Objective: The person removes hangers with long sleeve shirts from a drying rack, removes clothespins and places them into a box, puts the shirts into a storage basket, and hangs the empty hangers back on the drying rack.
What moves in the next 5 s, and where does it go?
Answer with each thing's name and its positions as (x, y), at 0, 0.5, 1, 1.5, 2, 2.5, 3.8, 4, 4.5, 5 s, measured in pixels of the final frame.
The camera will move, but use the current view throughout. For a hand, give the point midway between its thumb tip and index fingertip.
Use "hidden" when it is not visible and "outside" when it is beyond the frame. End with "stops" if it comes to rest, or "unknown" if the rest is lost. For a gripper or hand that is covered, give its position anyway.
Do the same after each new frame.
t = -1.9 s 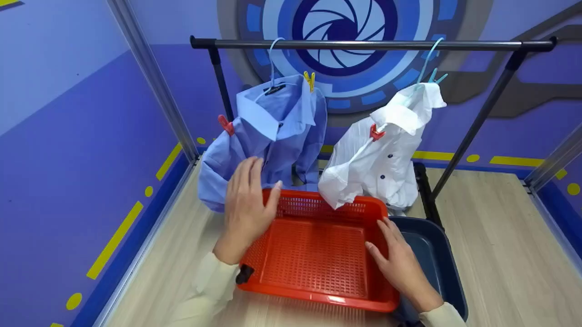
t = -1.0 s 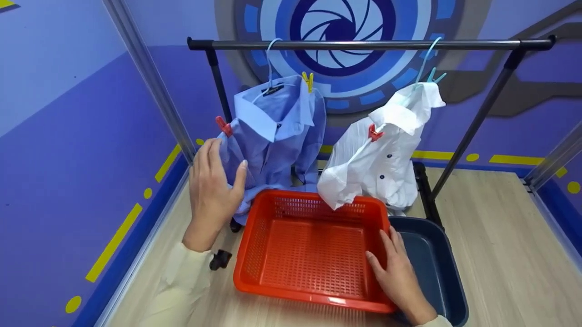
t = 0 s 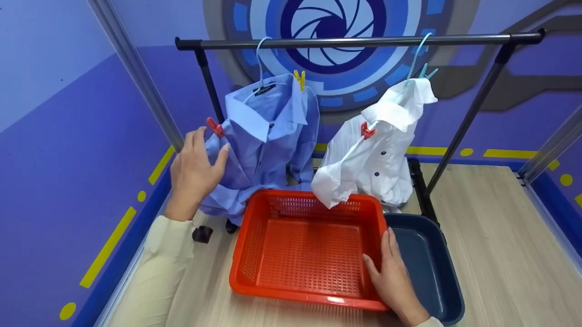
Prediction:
blue long sleeve shirt: (259, 147) (259, 147) (261, 147) (261, 147) (258, 145) (254, 143) (248, 139) (247, 140) (246, 144) (247, 149)
light blue hanger: (261, 80) (261, 80) (262, 79) (262, 79) (258, 78) (251, 73) (239, 69) (240, 74) (234, 90) (228, 109)
yellow clothespin: (300, 80) (300, 80) (299, 78) (297, 75) (292, 70) (288, 64) (283, 54) (284, 56) (281, 59) (280, 68)
red clothespin: (215, 127) (215, 127) (220, 130) (225, 133) (221, 133) (214, 131) (200, 137) (197, 141) (191, 156) (188, 178)
left hand: (220, 141) (226, 153) (230, 153) (230, 150) (225, 149) (218, 147) (207, 148) (204, 152) (203, 166) (200, 182)

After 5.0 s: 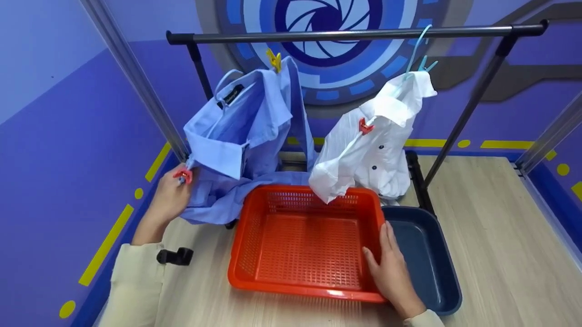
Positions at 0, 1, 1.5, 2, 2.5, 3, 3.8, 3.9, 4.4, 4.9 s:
blue long sleeve shirt: (243, 145) (245, 152) (245, 155) (249, 162) (255, 168) (263, 172) (268, 176) (269, 176) (273, 183) (274, 186)
light blue hanger: (223, 104) (221, 134) (220, 155) (226, 172) (242, 189) (257, 204) (278, 220) (280, 221) (290, 231) (293, 235)
yellow clothespin: (275, 61) (278, 73) (275, 78) (284, 89) (298, 104) (312, 123) (325, 141) (327, 142) (339, 157) (342, 162)
red clothespin: (184, 175) (189, 199) (189, 211) (192, 221) (197, 232) (201, 241) (212, 248) (213, 249) (220, 255) (223, 257)
left hand: (197, 179) (204, 194) (204, 202) (208, 209) (209, 223) (215, 225) (217, 231) (219, 232) (221, 235) (224, 238)

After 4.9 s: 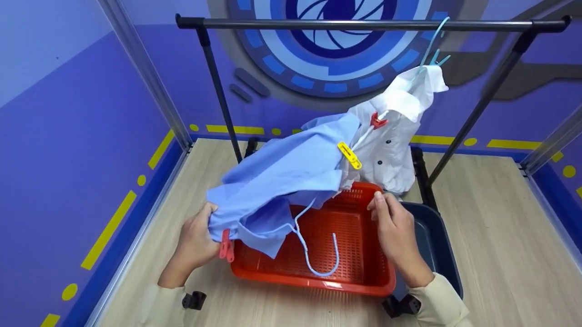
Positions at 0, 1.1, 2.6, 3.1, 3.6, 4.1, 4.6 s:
blue long sleeve shirt: (279, 177) (280, 180) (277, 178) (275, 177) (274, 172) (274, 169) (272, 167)
light blue hanger: (297, 227) (301, 234) (298, 227) (297, 221) (295, 211) (294, 201) (292, 194)
yellow clothespin: (349, 155) (350, 162) (346, 167) (348, 169) (355, 172) (366, 176) (375, 180)
right hand: (376, 206) (360, 186) (358, 189) (361, 193) (367, 195) (376, 198) (386, 202)

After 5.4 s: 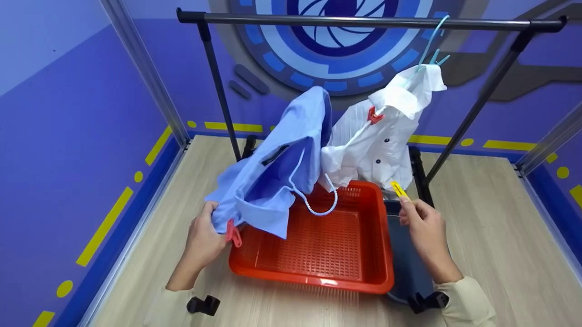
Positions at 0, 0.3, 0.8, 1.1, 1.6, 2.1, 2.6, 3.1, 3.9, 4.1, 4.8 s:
blue long sleeve shirt: (270, 163) (270, 162) (270, 162) (269, 162) (268, 161) (265, 159) (262, 159) stops
light blue hanger: (293, 186) (293, 186) (293, 186) (294, 187) (294, 182) (289, 174) (288, 171) (288, 159) (294, 149) (292, 146) (299, 140)
yellow clothespin: (399, 190) (403, 197) (401, 205) (398, 211) (397, 217) (395, 225) (391, 228) stops
red clothespin: (233, 233) (234, 234) (234, 236) (236, 237) (237, 236) (236, 233) (237, 230) (242, 225) (256, 223) (257, 222) (266, 218)
left hand: (231, 220) (233, 221) (237, 223) (241, 226) (241, 225) (240, 223) (241, 222) (241, 218) (248, 219) (251, 219) (260, 215)
right hand: (403, 209) (405, 214) (404, 221) (401, 225) (400, 231) (398, 236) (396, 242) (405, 227) (389, 211) (378, 213) (340, 222)

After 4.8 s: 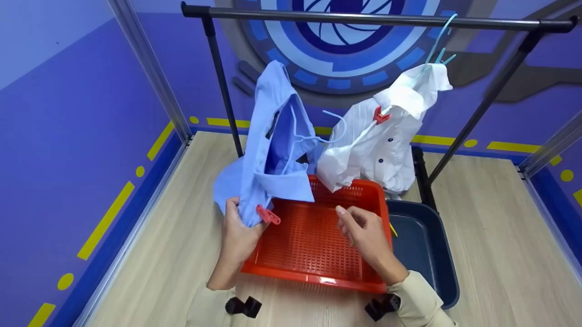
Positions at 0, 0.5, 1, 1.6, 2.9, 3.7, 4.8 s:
light blue hanger: (302, 138) (311, 140) (317, 141) (319, 142) (312, 141) (306, 140) (304, 140)
red clothespin: (267, 215) (277, 215) (282, 216) (285, 217) (290, 220) (325, 212) (369, 206)
left hand: (261, 212) (267, 212) (271, 212) (275, 215) (271, 215) (269, 212) (266, 213)
right hand: (341, 221) (320, 225) (304, 229) (294, 232) (304, 235) (336, 227) (378, 222)

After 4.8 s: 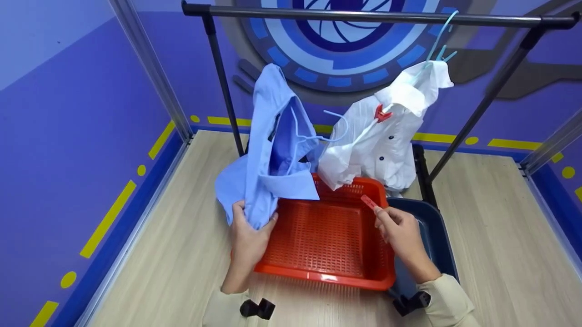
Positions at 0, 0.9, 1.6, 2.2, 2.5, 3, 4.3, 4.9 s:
blue long sleeve shirt: (264, 153) (263, 154) (261, 154) (262, 154) (261, 154) (262, 154) (268, 155) (275, 159)
light blue hanger: (305, 138) (303, 138) (302, 138) (303, 139) (303, 139) (303, 139) (316, 151) (325, 163)
red clothespin: (370, 203) (404, 204) (407, 213) (404, 216) (402, 219) (396, 225) (396, 225) hidden
left hand: (267, 211) (266, 212) (265, 212) (264, 213) (264, 213) (264, 213) (264, 218) (266, 223)
right hand: (379, 219) (406, 217) (408, 224) (405, 227) (405, 231) (412, 228) (377, 186) (362, 177)

